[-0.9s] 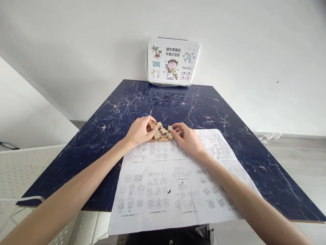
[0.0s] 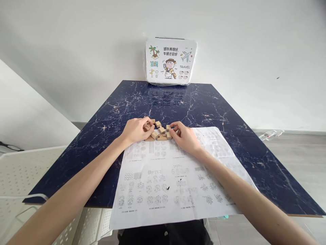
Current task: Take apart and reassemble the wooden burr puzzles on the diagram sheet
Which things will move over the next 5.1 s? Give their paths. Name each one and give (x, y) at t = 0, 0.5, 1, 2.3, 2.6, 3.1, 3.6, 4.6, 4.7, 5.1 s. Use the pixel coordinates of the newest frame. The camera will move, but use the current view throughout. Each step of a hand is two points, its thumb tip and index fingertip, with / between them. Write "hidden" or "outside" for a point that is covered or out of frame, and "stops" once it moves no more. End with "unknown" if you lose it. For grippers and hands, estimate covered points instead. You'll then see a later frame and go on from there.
flat slotted wooden piece marked 1: (151, 122) (151, 122) (151, 122) (151, 122) (150, 122) (147, 120) (146, 117) (148, 109) (155, 114) (165, 125)
flat slotted wooden piece marked 2: hidden hidden (147, 125) (147, 125) (147, 126) (147, 125) (146, 123) (153, 117) (159, 123) (165, 133)
left hand: (155, 127)/(151, 127) (152, 122)/(149, 126) (146, 114)/(145, 118) (151, 122)/(153, 118) (151, 121)/(149, 122) (149, 119)/(143, 124) (148, 118)/(141, 122) (147, 110)/(147, 115) (153, 115)/(153, 119) (163, 125)/(159, 131)
right hand: (170, 130)/(170, 129) (171, 130)/(169, 129) (170, 129)/(166, 129) (173, 125)/(170, 128) (172, 126)/(170, 129) (173, 127)/(170, 129) (172, 127)/(170, 129) (172, 125)/(170, 128) (171, 124)/(169, 127) (164, 131)/(164, 133)

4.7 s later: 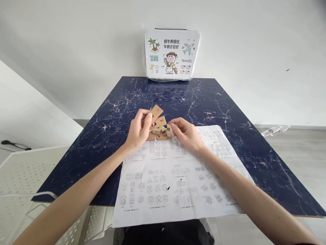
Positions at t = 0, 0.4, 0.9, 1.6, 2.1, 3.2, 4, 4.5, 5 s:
flat slotted wooden piece marked 1: (154, 114) (165, 125) (153, 112) (165, 127) (168, 126) (169, 126) (170, 126) (171, 127) (180, 122)
flat slotted wooden piece marked 2: (158, 123) (165, 134) (163, 124) (174, 118) (176, 114) (177, 115) (178, 114) (177, 115) (186, 112)
left hand: (152, 115)/(152, 119) (163, 126)/(159, 131) (153, 113)/(153, 118) (165, 126)/(163, 125) (149, 115)/(151, 118) (161, 132)/(164, 124) (138, 112)/(143, 114) (147, 115)/(149, 117) (151, 117)/(153, 119)
right hand: (171, 125)/(169, 127) (164, 132)/(164, 133) (171, 123)/(168, 124) (175, 122)/(172, 127) (180, 117)/(177, 120) (181, 116)/(176, 117) (182, 115)/(178, 116) (182, 115)/(177, 117) (189, 111)/(187, 114)

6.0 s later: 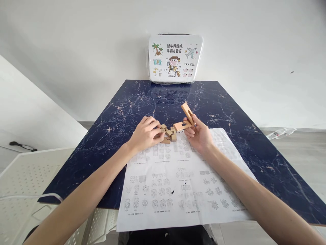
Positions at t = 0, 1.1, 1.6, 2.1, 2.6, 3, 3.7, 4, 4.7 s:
flat slotted wooden piece marked 1: (182, 125) (180, 127) (177, 131) (173, 131) (173, 130) (172, 131) (169, 134) (159, 141) (159, 141)
flat slotted wooden piece marked 2: (188, 114) (185, 115) (180, 117) (177, 118) (175, 120) (179, 123) (176, 118) (176, 116) (173, 119)
flat slotted wooden piece marked 3: (161, 140) (157, 128) (157, 113) (161, 114) (158, 115) (164, 118) (169, 121) (166, 120) (165, 123)
left hand: (163, 133)/(162, 137) (151, 112)/(153, 125) (155, 118)/(159, 111) (159, 122)/(164, 115) (155, 120)/(159, 115) (161, 124)/(166, 118) (166, 129)/(170, 122) stops
right hand: (192, 114)/(188, 118) (190, 115)/(185, 119) (186, 117)/(183, 122) (183, 118)/(180, 124) (182, 118)/(178, 124) (179, 120)/(177, 126) (181, 119)/(178, 121) (178, 123)/(174, 117) (176, 127)/(172, 116)

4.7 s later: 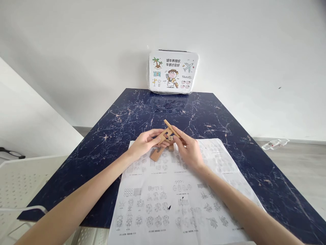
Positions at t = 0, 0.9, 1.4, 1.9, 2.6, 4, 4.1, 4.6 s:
flat slotted wooden piece marked 1: (158, 153) (158, 153) (158, 153) (158, 153) (161, 156) (167, 136) stops
flat slotted wooden piece marked 2: (172, 129) (163, 136) (160, 131) (160, 130) (160, 131) (157, 129) (157, 129) (160, 131)
flat slotted wooden piece marked 3: (165, 135) (166, 134) (162, 128) (163, 128) (164, 128) (162, 127) (163, 127) (166, 129)
left hand: (165, 138)/(168, 132) (165, 138)/(157, 134) (159, 132)/(155, 131) (158, 130)/(156, 132) (157, 129)/(155, 132) (160, 133)/(157, 134) (160, 134)/(158, 135) (163, 137)/(164, 138)
right hand: (175, 138)/(171, 126) (169, 145)/(162, 134) (169, 142)/(168, 133) (166, 150)/(159, 144) (164, 152)/(156, 152) (172, 139)/(171, 138) (172, 139)/(171, 137) (172, 139)/(169, 137)

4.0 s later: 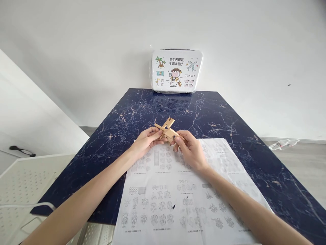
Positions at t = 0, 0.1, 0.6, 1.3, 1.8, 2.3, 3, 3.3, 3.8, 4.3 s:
flat slotted wooden piece marked 2: (161, 128) (161, 128) (164, 130) (167, 132) (168, 134) (170, 131) (171, 134) (171, 136) (170, 138) (171, 141)
flat slotted wooden piece marked 3: (166, 126) (166, 126) (170, 128) (172, 131) (172, 130) (175, 129) (176, 131) (176, 133) (176, 134) (177, 137)
left hand: (163, 132)/(161, 133) (164, 132)/(161, 133) (166, 136)/(167, 137) (167, 136)/(169, 141) (167, 135)/(168, 139) (166, 134)/(168, 138) (165, 136)/(165, 139) (165, 137)/(168, 140) (164, 138)/(166, 140) (166, 140)/(172, 140)
right hand: (176, 138)/(175, 137) (176, 138)/(175, 136) (176, 137)/(173, 136) (173, 141)/(172, 146) (172, 142)/(171, 147) (175, 141)/(174, 147) (174, 143)/(174, 147) (171, 146)/(169, 133) (171, 148)/(173, 152) (173, 147)/(167, 139)

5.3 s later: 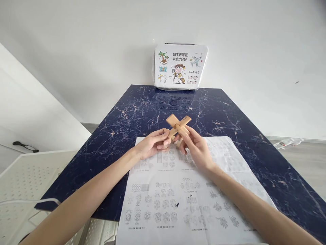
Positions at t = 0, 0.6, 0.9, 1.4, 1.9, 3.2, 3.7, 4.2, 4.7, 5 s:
flat slotted wooden piece marked 1: (177, 125) (210, 124) (207, 128) stops
flat slotted wooden piece marked 2: (179, 128) (210, 125) (207, 129) stops
flat slotted wooden piece marked 3: (180, 126) (210, 125) (207, 129) stops
pale notched wooden block: hidden (180, 141) (180, 141) (179, 141) (179, 142) (177, 142) (178, 140) (177, 136) (172, 139) (170, 143)
pale notched wooden block: hidden (171, 137) (171, 137) (171, 137) (171, 137) (171, 137) (171, 137) (170, 139) (169, 139) (168, 143)
pale notched wooden block: hidden hidden hidden hidden (161, 137) (157, 134) (158, 132) (167, 132) (167, 134) (168, 138)
left hand: (170, 134)/(169, 138) (169, 135)/(173, 134) (170, 136)/(173, 135) (171, 137)/(174, 136) (163, 130)/(162, 131) (163, 133)/(157, 127) (163, 136)/(156, 126) (172, 142)/(169, 126) (171, 146)/(167, 125) (168, 151)/(170, 126)
right hand: (184, 133)/(178, 126) (218, 122)/(217, 121) (217, 122)/(213, 122) (184, 142)/(179, 145) (183, 144)/(178, 146) (182, 138)/(181, 137) (175, 146)/(178, 132) (175, 143)/(181, 127) (173, 148)/(175, 129) (173, 152)/(171, 133)

